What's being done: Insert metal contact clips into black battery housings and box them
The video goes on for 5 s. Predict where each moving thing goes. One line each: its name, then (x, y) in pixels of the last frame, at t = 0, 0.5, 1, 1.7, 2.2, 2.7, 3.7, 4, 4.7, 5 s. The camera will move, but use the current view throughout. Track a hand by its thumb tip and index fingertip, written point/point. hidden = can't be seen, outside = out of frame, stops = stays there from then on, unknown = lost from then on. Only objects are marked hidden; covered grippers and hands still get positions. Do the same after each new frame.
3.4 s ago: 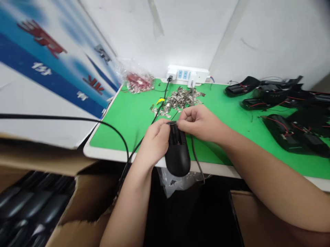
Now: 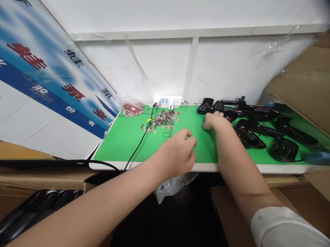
black battery housing: (219, 110) (207, 117) (203, 125) (164, 147) (146, 142) (150, 140) (160, 145) stops
left hand: (191, 152)/(197, 149) (170, 138)/(172, 136) (172, 146)/(173, 142) (162, 138)/(168, 138) (138, 137)/(142, 133) (146, 135)/(147, 131) (157, 138)/(157, 132) (157, 138)/(158, 134) (157, 138)/(158, 134) (154, 132)/(159, 133)
right hand: (205, 128)/(208, 118) (189, 123)/(184, 110) (200, 127)/(197, 122) (158, 136)/(167, 145) (163, 129)/(164, 130) unknown

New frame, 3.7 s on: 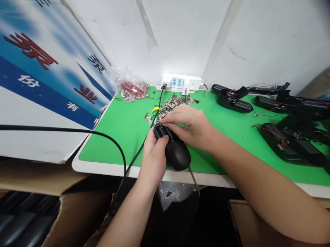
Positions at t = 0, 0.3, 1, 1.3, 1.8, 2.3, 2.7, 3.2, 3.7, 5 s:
black battery housing: (173, 147) (173, 149) (174, 150) (175, 151) (177, 153) (176, 153) (175, 154) (175, 156) (175, 157) (177, 162)
small metal contact clip: (159, 123) (160, 124) (162, 126) (165, 126) (170, 127) (168, 128) (168, 128) (169, 128) (171, 129) (176, 133)
left hand: (168, 134)/(167, 126) (168, 135)/(170, 129) (168, 135)/(170, 128) (165, 126)/(171, 128) (168, 128)/(172, 132) (165, 128)/(173, 129) (166, 128)/(171, 137) (168, 129)/(172, 140) (168, 130)/(172, 141) (165, 134)/(172, 141)
right hand: (167, 123)/(161, 127) (167, 123)/(161, 127) (168, 126)/(163, 130) (166, 128)/(165, 124) (172, 130)/(173, 131) (173, 128)/(169, 131) (170, 129)/(171, 132) (170, 130)/(170, 130) (172, 131)/(170, 131) (179, 132)/(181, 140)

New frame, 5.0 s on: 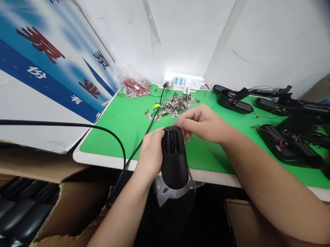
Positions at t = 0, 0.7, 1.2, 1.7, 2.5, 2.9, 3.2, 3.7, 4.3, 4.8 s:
black battery housing: (174, 157) (177, 154) (177, 156) (177, 157) (180, 153) (179, 153) (179, 154) (182, 153) (180, 153) (178, 153)
left hand: (164, 130)/(170, 137) (167, 128)/(170, 139) (167, 132)/(168, 141) (169, 131)/(167, 141) (173, 129)/(174, 140) (171, 128)/(172, 140) (170, 128)/(174, 138) (171, 129)/(170, 142) (170, 129)/(166, 142) (171, 127)/(171, 139)
right hand: (177, 128)/(178, 136) (174, 129)/(173, 135) (172, 136)/(173, 136) (174, 132)/(179, 139) (176, 128)/(172, 132) (176, 124)/(174, 127) (178, 128)/(175, 129) (179, 127)/(177, 129) (179, 125)/(177, 129) (179, 130)/(175, 131)

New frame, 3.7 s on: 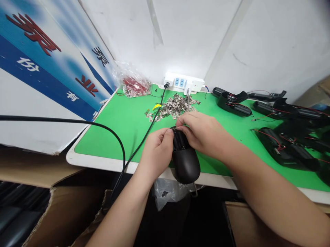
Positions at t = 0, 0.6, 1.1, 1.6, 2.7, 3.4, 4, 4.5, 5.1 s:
small metal contact clip: hidden hidden hidden hidden (184, 115) (185, 120) (186, 123) (175, 128) (170, 129)
left hand: (174, 130)/(172, 143) (173, 129)/(169, 143) (174, 128)/(173, 140) (174, 130)/(175, 143) (177, 130)/(179, 143) (175, 139)/(185, 133) (176, 134)/(185, 133) (174, 130)/(182, 138) (170, 130)/(173, 141)
right hand: (182, 127)/(179, 130) (182, 126)/(179, 129) (182, 131)/(178, 132) (184, 146)/(177, 147) (186, 118)/(185, 115) (191, 123)/(180, 118) (187, 132)/(179, 121) (177, 130)/(175, 129) (172, 131)/(170, 128)

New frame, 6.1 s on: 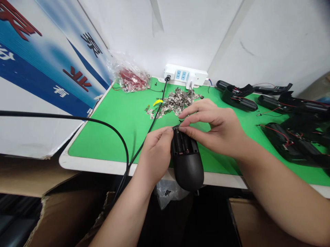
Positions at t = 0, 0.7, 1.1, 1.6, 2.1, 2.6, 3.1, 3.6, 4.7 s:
left hand: (175, 128)/(183, 135) (176, 128)/(181, 138) (175, 128)/(173, 143) (175, 128)/(170, 145) (174, 129)/(171, 144) (175, 128)/(170, 144) (175, 126)/(174, 140) (174, 127)/(174, 141) (178, 131)/(173, 148)
right hand: (184, 129)/(183, 131) (184, 130)/(182, 133) (183, 126)/(181, 130) (184, 124)/(185, 127) (183, 128)/(183, 128) (182, 129)/(181, 130) (183, 124)/(182, 118) (184, 128)/(190, 137) (189, 136)/(194, 140)

